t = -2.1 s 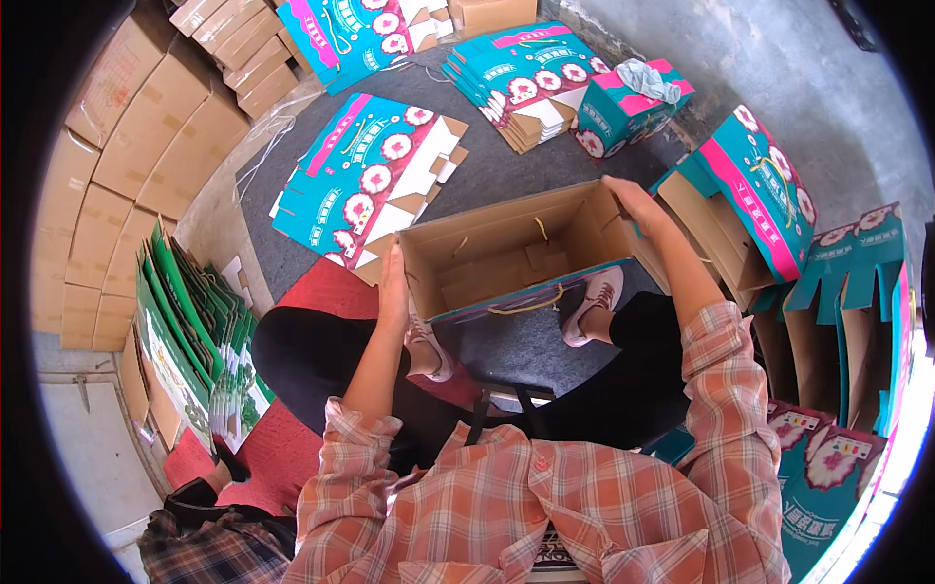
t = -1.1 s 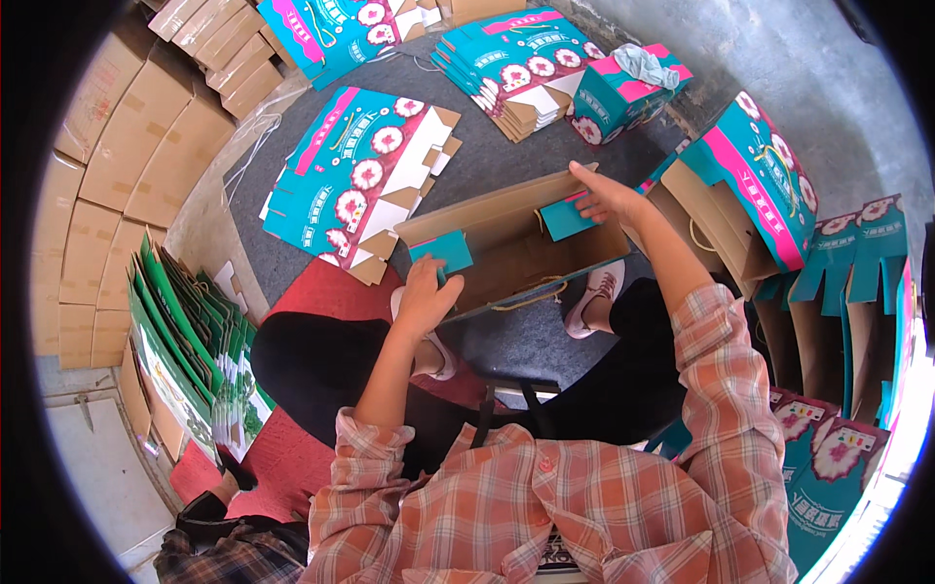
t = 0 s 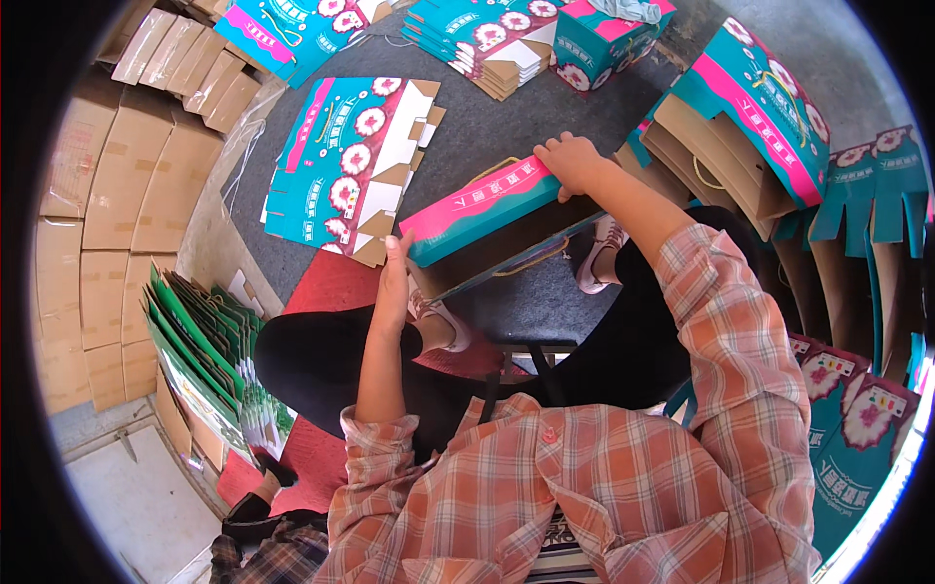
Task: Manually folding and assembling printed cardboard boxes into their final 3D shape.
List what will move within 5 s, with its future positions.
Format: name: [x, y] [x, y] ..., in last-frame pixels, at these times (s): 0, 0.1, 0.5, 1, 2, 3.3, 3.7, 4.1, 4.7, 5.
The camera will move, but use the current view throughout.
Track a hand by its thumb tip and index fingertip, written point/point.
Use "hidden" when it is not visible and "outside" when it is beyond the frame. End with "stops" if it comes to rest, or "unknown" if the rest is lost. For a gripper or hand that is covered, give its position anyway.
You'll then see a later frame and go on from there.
teal and pink printed cardboard box: [500, 222] [496, 223] [497, 225] [504, 225] [495, 219] [619, 46] [780, 75] [792, 95] stops
left hand: [392, 234]/[409, 229] [382, 235]/[403, 228] [429, 238]/[427, 217] [457, 251]/[432, 215] [408, 240]/[405, 226] [496, 128]/[467, 94] [715, 32]/outside [699, 72]/[695, 30] [669, 234]/[676, 215] [682, 224]/[688, 208]
right hand: [569, 199]/[541, 150] [566, 197]/[541, 149] [565, 194]/[542, 147] [572, 190]/[548, 142] [563, 191]/[571, 146] [725, 118]/[784, 82] [818, 159]/[853, 184] [818, 201]/[850, 211] [680, 241]/[711, 205] [650, 265]/[650, 254]

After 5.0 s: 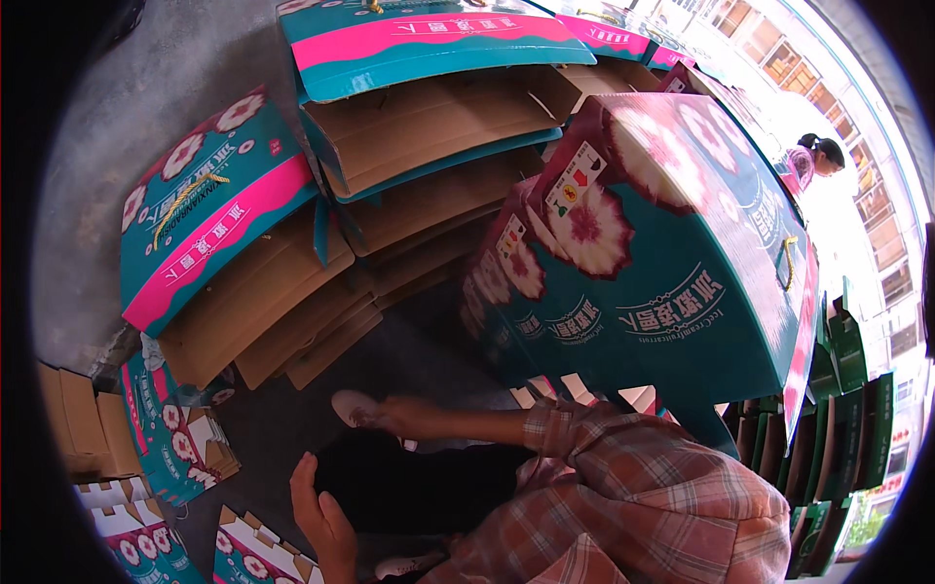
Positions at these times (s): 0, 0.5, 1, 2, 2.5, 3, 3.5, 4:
left hand: [322, 488]/[312, 459] [319, 477]/[314, 451] [340, 453]/[335, 423] [337, 491]/[331, 456] [344, 456]/[351, 420] [343, 443]/[351, 409] [305, 461]/[316, 430] [256, 506]/[266, 476]
right hand: [382, 424]/[374, 415] [384, 428]/[368, 417] [476, 375]/[479, 375] [498, 364]/[505, 351] [495, 373]/[503, 362] [493, 383]/[497, 383] [512, 365]/[514, 366] [528, 350]/[530, 346]

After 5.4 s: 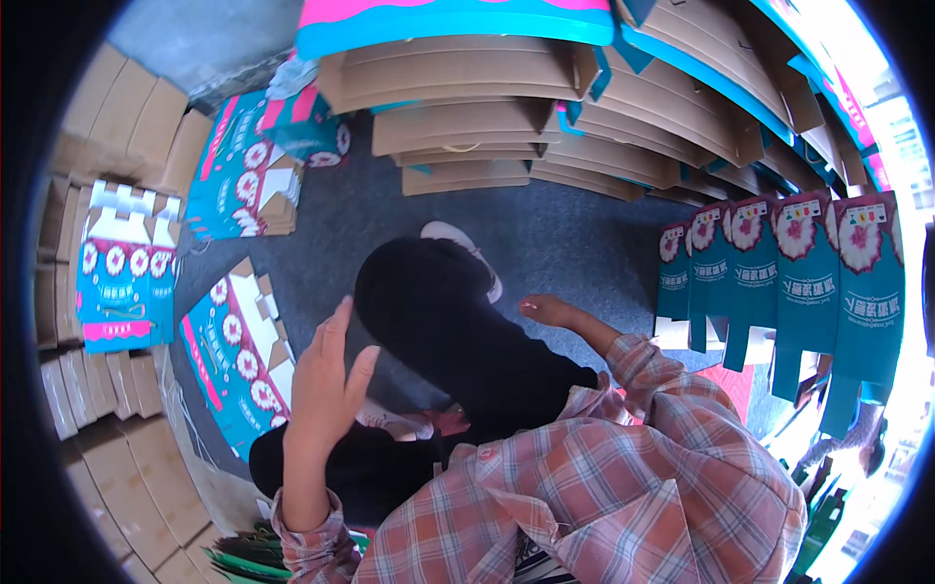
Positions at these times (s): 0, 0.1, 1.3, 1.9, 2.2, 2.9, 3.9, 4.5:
left hand: [365, 341]/[341, 297] [347, 364]/[327, 328] [352, 380]/[310, 331] [362, 383]/[315, 332] unknown
right hand: [519, 310]/[520, 304] [510, 325]/[508, 319] [509, 168]/[492, 178] [517, 125]/[501, 135] [522, 121]/[503, 128] [484, 197]/[478, 210] [501, 274]/[499, 260] [503, 274]/[501, 261]

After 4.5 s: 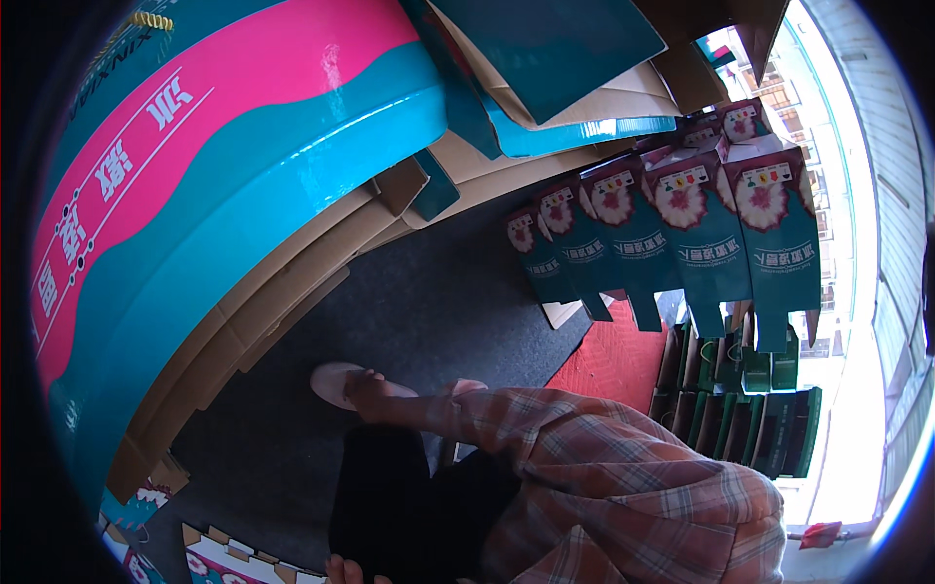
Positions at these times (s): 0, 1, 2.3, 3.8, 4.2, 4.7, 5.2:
teal and pink printed cardboard box: [241, 565] [241, 565] [241, 565] [249, 583] outside [338, 525] [273, 512]
left hand: outside/[379, 575] [423, 569]/outside outside outside unknown
right hand: [365, 400]/[354, 386] [384, 377]/[372, 348] outside [409, 567]/[372, 563] [417, 573]/[382, 576] outside outside

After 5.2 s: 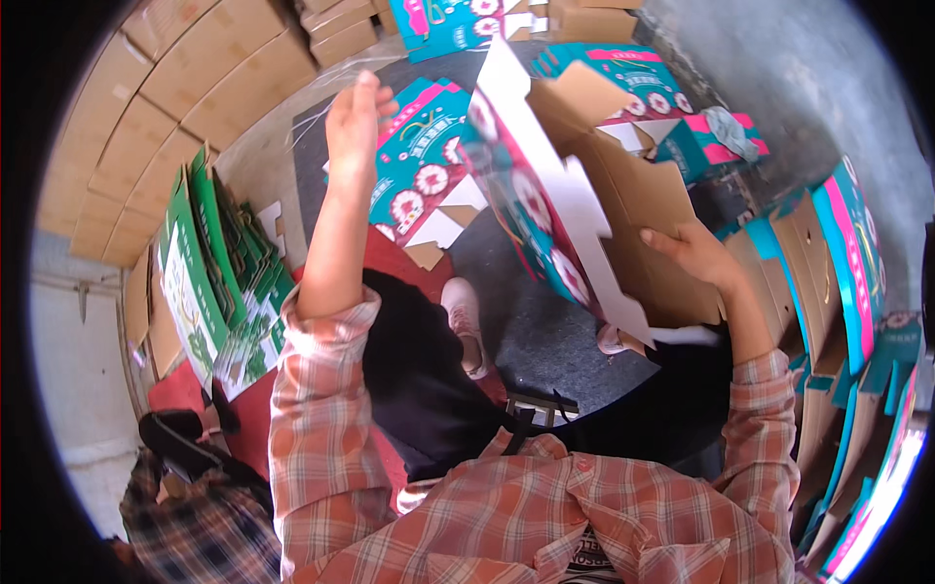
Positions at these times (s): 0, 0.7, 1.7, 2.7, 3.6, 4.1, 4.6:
teal and pink printed cardboard box: [592, 212] [620, 251] [629, 256] [631, 245] [622, 240] [630, 272] [612, 248]
left hand: [359, 66]/[372, 73] [631, 269]/[624, 204] [580, 329]/[616, 290] [590, 353]/[609, 308] [622, 341]/[630, 308] [599, 366]/[611, 343] [558, 281]/[548, 266]
right hand: [645, 233]/[647, 231] [622, 243]/[618, 247] [670, 215]/[669, 223] [667, 221]/[664, 228] [707, 175]/[692, 173] [699, 211]/[686, 231] [703, 225]/[679, 229]

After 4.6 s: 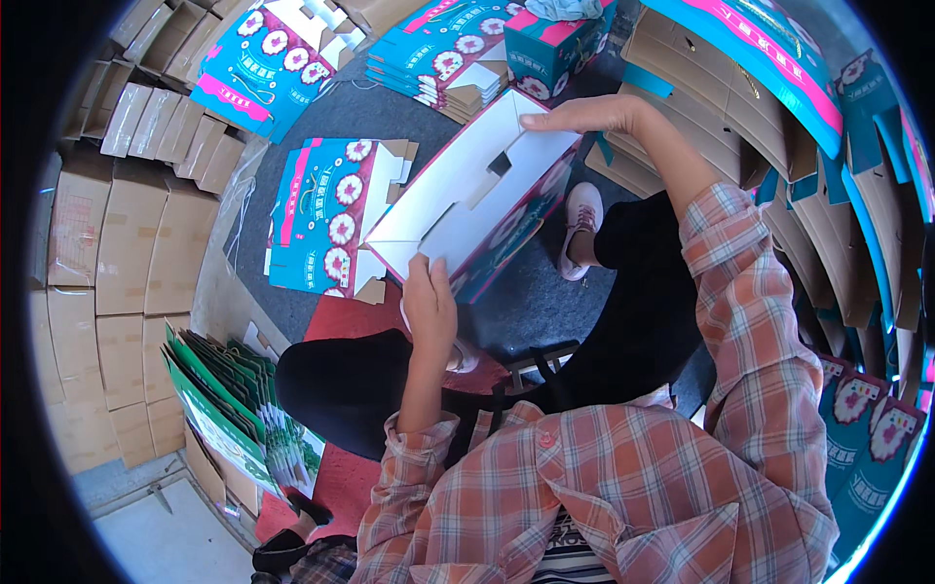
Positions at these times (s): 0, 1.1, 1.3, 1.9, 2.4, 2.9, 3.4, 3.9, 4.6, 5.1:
teal and pink printed cardboard box: [475, 197] [480, 198] [481, 200] [487, 216] [461, 173] [504, 218] [482, 202] [469, 213] [481, 205] [473, 203]
left hand: [440, 261]/[430, 251] [483, 252]/[458, 225] [481, 254]/[454, 220] [380, 242]/[404, 239] [387, 259]/[392, 236] [391, 287]/[397, 269] [389, 254]/[400, 244] [399, 249]/[395, 244] [437, 244]/[420, 251] [437, 247]/[426, 256]
right hand: [523, 120]/[535, 132] [535, 208]/[523, 171] [531, 204]/[519, 157] [553, 87]/[554, 121] [555, 72]/[547, 98] [559, 121]/[552, 132] [536, 127]/[549, 130] [470, 149]/[476, 128] [520, 98]/[527, 89] [508, 152]/[518, 151]

